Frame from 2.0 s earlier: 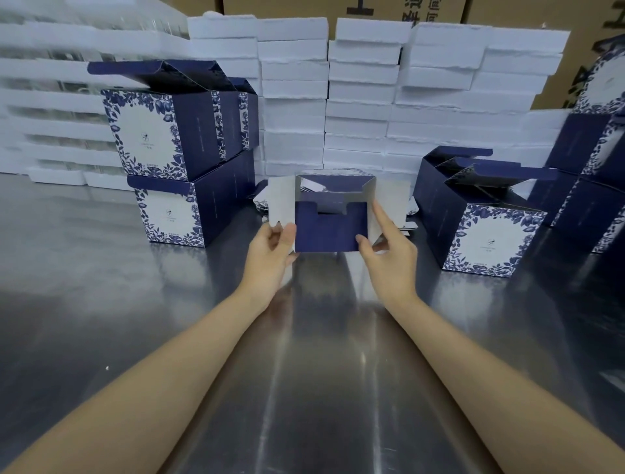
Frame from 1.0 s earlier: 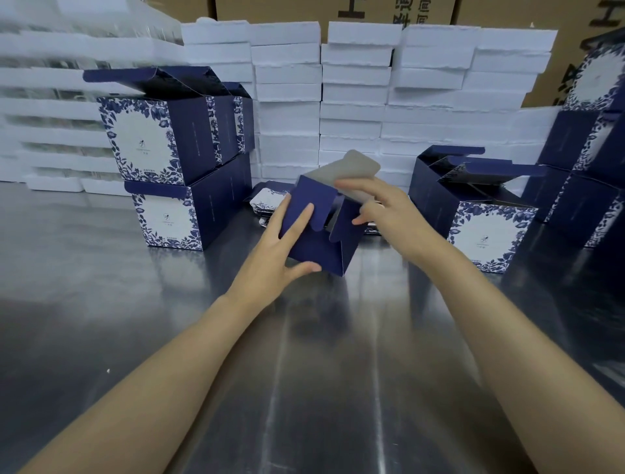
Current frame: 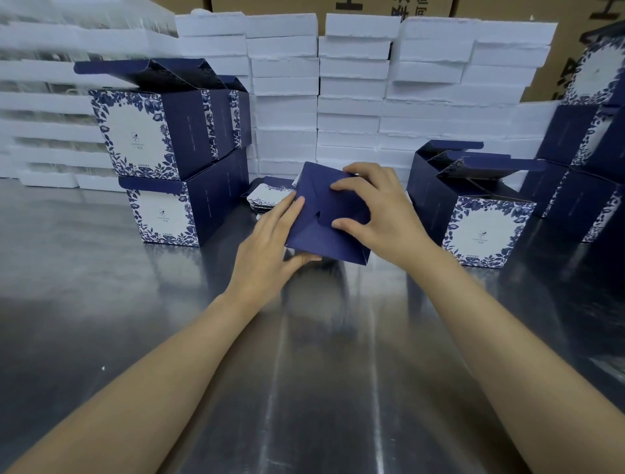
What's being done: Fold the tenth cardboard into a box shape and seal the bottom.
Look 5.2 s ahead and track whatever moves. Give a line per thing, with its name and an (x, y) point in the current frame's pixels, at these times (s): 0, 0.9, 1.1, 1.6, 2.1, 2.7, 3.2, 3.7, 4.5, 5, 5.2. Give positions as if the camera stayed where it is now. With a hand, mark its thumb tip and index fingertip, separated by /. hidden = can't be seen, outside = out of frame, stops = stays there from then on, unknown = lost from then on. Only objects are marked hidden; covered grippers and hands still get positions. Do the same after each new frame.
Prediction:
navy floral cardboard box: (330, 215) (330, 201) (318, 192) (309, 228) (314, 219) (320, 226) (322, 245) (341, 244) (329, 264) (325, 250) (323, 242)
left hand: (321, 249)/(299, 194) (290, 238)/(273, 181) (268, 256)/(281, 207) (246, 249)/(264, 235) (257, 243)/(253, 214) (260, 248)/(277, 227) (287, 229)/(283, 189) (310, 183)/(313, 199) (286, 202)/(281, 219) (282, 175)/(271, 201) (287, 197)/(269, 222)
right hand: (335, 220)/(334, 185) (358, 182)/(360, 162) (335, 245)/(350, 180) (388, 235)/(377, 228) (376, 234)/(369, 220) (357, 241)/(353, 218) (374, 207)/(371, 187) (379, 214)/(363, 187) (374, 207)/(381, 210) (365, 182)/(374, 205) (352, 195)/(369, 219)

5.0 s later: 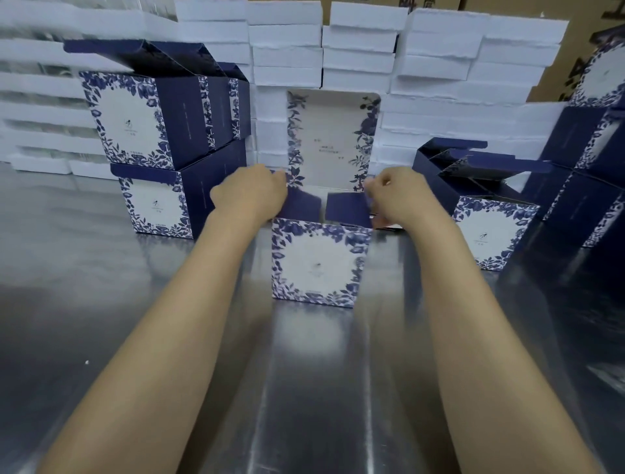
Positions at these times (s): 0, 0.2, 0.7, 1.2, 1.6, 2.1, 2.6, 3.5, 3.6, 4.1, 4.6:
navy floral cardboard box: (321, 246) (320, 238) (321, 243) (322, 236) (315, 244) (326, 243) (320, 243) (325, 245) (329, 245) (338, 246) (312, 238)
left hand: (280, 168)/(267, 194) (284, 190)/(265, 216) (274, 207)/(267, 225) (283, 189)/(272, 214) (278, 200)/(278, 141) (301, 190)/(311, 198) (304, 155)/(288, 177) (329, 157)/(326, 151) (323, 151)/(322, 148) (328, 199)/(324, 197) (280, 188)/(294, 198)
right hand: (366, 178)/(373, 202) (351, 191)/(368, 216) (356, 215)/(364, 224) (359, 195)/(366, 219) (350, 210)/(354, 211) (379, 197)/(340, 192) (349, 156)/(343, 165) (350, 154)/(350, 153) (353, 154)/(353, 156) (366, 181)/(361, 174) (356, 202)/(348, 196)

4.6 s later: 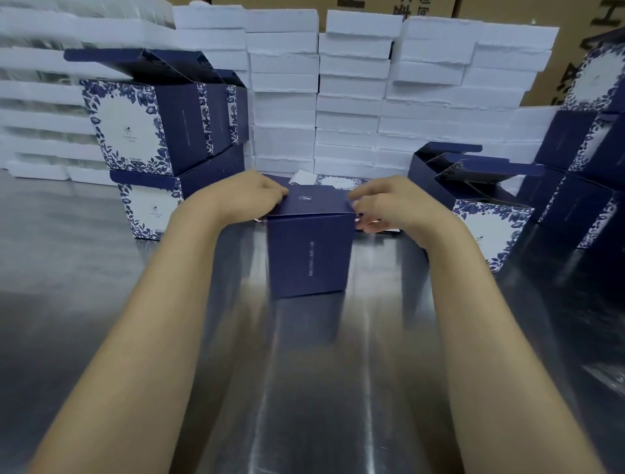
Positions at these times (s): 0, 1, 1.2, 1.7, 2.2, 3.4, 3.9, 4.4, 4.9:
navy floral cardboard box: (311, 242) (296, 249) (296, 249) (297, 249) (304, 251) (315, 258) (333, 249) (321, 250) (328, 264)
left hand: (279, 193)/(292, 202) (324, 211)/(291, 195) (325, 212)/(292, 199) (324, 211)/(289, 197) (327, 211)/(299, 189) (303, 191)/(276, 192) (328, 197)/(302, 208) (300, 195)/(287, 211) (315, 203)/(311, 208)
right hand: (354, 206)/(345, 200) (330, 216)/(327, 212) (333, 211)/(333, 211) (339, 199)/(336, 204) (355, 256)/(341, 255) (340, 199)/(363, 208) (359, 202)/(341, 178) (344, 210)/(342, 187) (338, 207)/(341, 211)

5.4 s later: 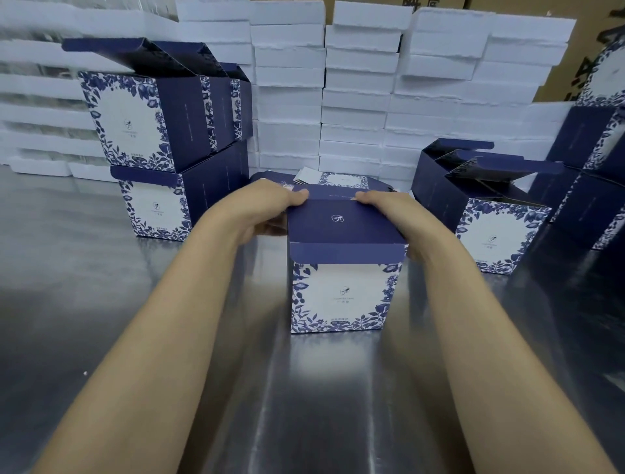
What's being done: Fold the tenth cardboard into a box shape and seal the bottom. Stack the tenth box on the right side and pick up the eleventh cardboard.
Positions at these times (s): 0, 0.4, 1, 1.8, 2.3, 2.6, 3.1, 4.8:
navy floral cardboard box: (343, 265) (341, 263) (334, 247) (332, 246) (334, 234) (351, 223) (356, 217) outside
left hand: (309, 194)/(311, 206) (305, 172)/(299, 185) (330, 204)/(343, 201) (327, 212)/(300, 204) (372, 232)/(317, 178) (355, 220)/(324, 187) (310, 206)/(310, 150) (334, 260)/(327, 248)
right hand: (352, 195)/(348, 204) (376, 262)/(341, 213) (347, 200)/(337, 197) (374, 186)/(370, 182) (371, 206)/(365, 204) (375, 229)/(365, 178) (327, 233)/(376, 184) (560, 207)/outside

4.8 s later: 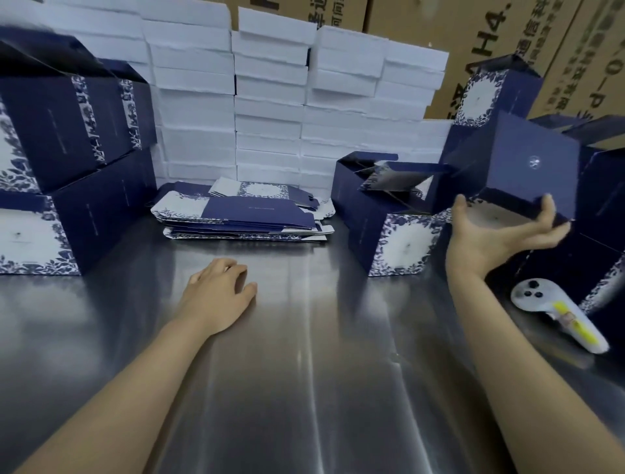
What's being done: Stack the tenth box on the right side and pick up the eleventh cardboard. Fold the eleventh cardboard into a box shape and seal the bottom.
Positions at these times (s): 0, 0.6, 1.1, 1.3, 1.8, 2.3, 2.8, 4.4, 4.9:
navy floral cardboard box: (513, 176) (407, 90) (365, 143) (367, 136) stops
navy floral cardboard box: (256, 202) (256, 202) (256, 202) (256, 202) (256, 202) (254, 202) (238, 199) stops
left hand: (253, 279)/(246, 265) (253, 276)/(248, 263) (252, 275)/(249, 260) (254, 278)/(248, 262) (204, 273)/(225, 264) (208, 261)/(229, 262) (210, 260)/(229, 264) (199, 234)/(223, 245) (190, 226)/(224, 243)
right hand: (441, 219)/(517, 211) (381, 96)/(429, 74) (358, 146)/(388, 115) (317, 110)/(331, 60) (239, 255)/(251, 274) (261, 232)/(254, 215) (272, 210)/(266, 208) (240, 162)/(261, 133) (245, 163)/(253, 100)

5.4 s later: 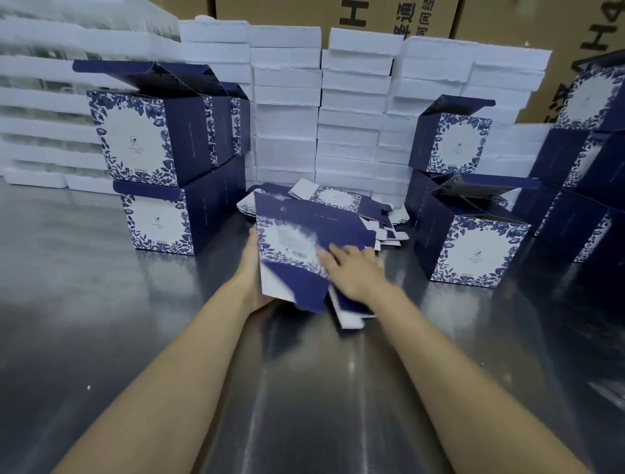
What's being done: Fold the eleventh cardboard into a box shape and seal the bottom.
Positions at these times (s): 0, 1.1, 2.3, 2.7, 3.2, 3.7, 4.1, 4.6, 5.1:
navy floral cardboard box: (314, 252) (320, 277) (351, 264) (317, 251) (332, 233) (314, 230) (336, 233) (332, 231) (339, 235)
left hand: (262, 223)/(299, 243) (290, 263)/(266, 247) (344, 306)/(304, 221) (316, 251)/(260, 207) (252, 223)/(282, 235) (236, 226)/(273, 235) (301, 241)/(296, 238) (298, 252)/(290, 207) (295, 254)/(301, 210)
right hand: (321, 251)/(332, 238) (332, 264)/(348, 249) (391, 242)/(386, 232) (346, 262)/(357, 217) (386, 232)/(419, 200) (341, 272)/(350, 222) (354, 246)/(385, 210) (357, 248)/(354, 223) (370, 214)/(350, 200)

